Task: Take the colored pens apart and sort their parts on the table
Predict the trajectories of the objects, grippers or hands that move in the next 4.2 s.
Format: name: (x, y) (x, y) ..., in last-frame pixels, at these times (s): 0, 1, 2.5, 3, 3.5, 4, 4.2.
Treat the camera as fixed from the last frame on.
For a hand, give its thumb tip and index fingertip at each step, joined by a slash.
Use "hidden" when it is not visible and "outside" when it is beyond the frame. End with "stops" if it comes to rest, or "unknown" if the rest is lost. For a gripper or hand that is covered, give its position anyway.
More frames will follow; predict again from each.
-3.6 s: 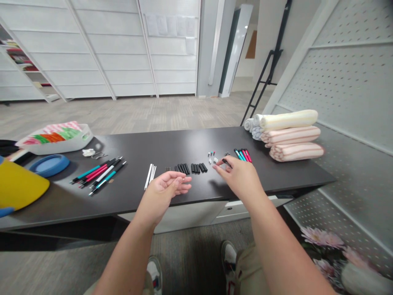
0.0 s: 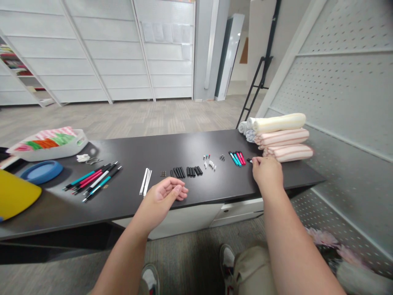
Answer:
white pen barrel with black end: (251, 161) (244, 156) (244, 160) stops
turquoise pen with black grip: (99, 186) (99, 186) (154, 186) (158, 197) (177, 188) (178, 188) (179, 186)
left hand: (183, 185)/(184, 187) (181, 189)/(182, 191) (151, 188)/(155, 182) (159, 177)/(168, 183) (179, 193)/(176, 191) stops
right hand: (255, 159)/(255, 160) (247, 160)/(246, 157) (190, 177)/(188, 166) (179, 189)/(182, 199) (181, 181)/(190, 195) (183, 178)/(192, 192) (186, 177)/(194, 191)

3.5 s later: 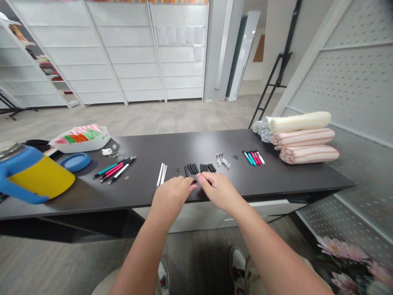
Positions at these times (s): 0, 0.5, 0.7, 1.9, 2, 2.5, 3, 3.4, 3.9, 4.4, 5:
right hand: (197, 176)/(205, 189) (199, 172)/(207, 186) (201, 172)/(209, 186) (205, 181)/(205, 181) (205, 180)/(205, 184) (206, 181)/(205, 184) (232, 157)/(230, 157) (230, 155)/(224, 154) (228, 155)/(224, 155) (216, 155)/(211, 157) (218, 146)/(217, 147)

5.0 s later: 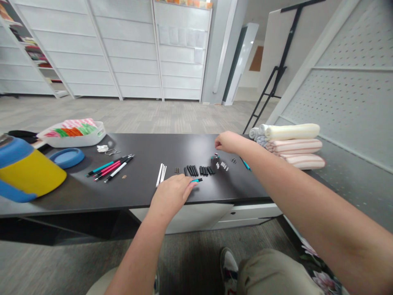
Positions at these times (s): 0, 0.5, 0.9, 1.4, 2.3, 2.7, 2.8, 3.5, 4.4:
right hand: (218, 149)/(216, 150) (219, 153)/(219, 153) (224, 147)/(224, 148) (224, 155)/(222, 154) (224, 159)/(220, 156) (224, 159)/(218, 154) (223, 159)/(218, 154) (219, 159)/(214, 155) (221, 153)/(216, 149)

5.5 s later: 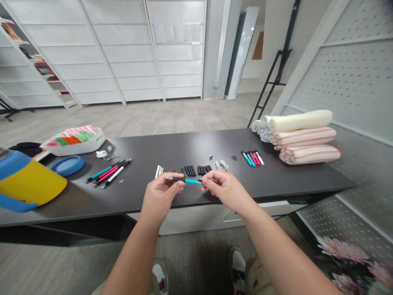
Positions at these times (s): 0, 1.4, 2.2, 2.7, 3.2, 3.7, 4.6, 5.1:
small metal pen tip: (169, 179) hidden hidden (203, 183) (205, 180) (220, 168) (240, 152) (235, 151)
left hand: (183, 181)/(183, 177) (195, 187)/(196, 182) (196, 187)/(197, 186) (195, 187)/(197, 187) (195, 186)/(196, 185) (196, 185)/(196, 186) stops
right hand: (202, 180)/(202, 185) (199, 179)/(203, 190) (202, 185)/(202, 186) (203, 184)/(203, 186) (206, 181)/(204, 181) (244, 166)/(241, 168) (245, 153)/(242, 151) (237, 152)/(236, 150)

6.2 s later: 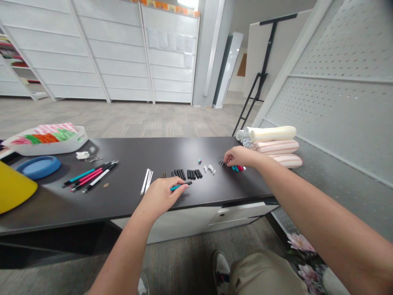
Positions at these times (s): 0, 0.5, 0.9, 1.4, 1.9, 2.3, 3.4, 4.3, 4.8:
turquoise pen with black grip: (177, 187) (177, 187) (177, 186) (180, 187) (189, 184) (188, 187) (189, 182) stops
right hand: (230, 165)/(225, 163) (227, 164)/(225, 159) (220, 160)/(220, 160) (192, 183)/(191, 187) (188, 188)/(191, 190) (189, 189)/(192, 192) (189, 185)/(189, 184) stops

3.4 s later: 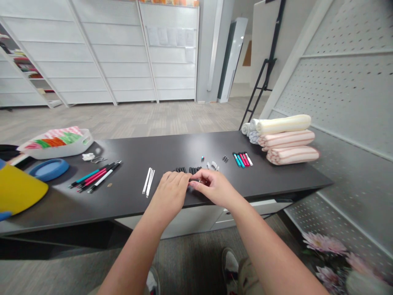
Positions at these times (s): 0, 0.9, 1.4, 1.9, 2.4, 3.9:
left hand: (186, 184)/(191, 179) (184, 185)/(185, 185) (189, 188)/(189, 179) (200, 198)/(193, 184) (199, 195)/(184, 189) (190, 181)/(178, 188)
right hand: (190, 184)/(191, 182) (190, 185)/(192, 182) (190, 185)/(191, 182) (190, 190)/(190, 191) (187, 189)/(189, 190) (204, 168)/(200, 163)

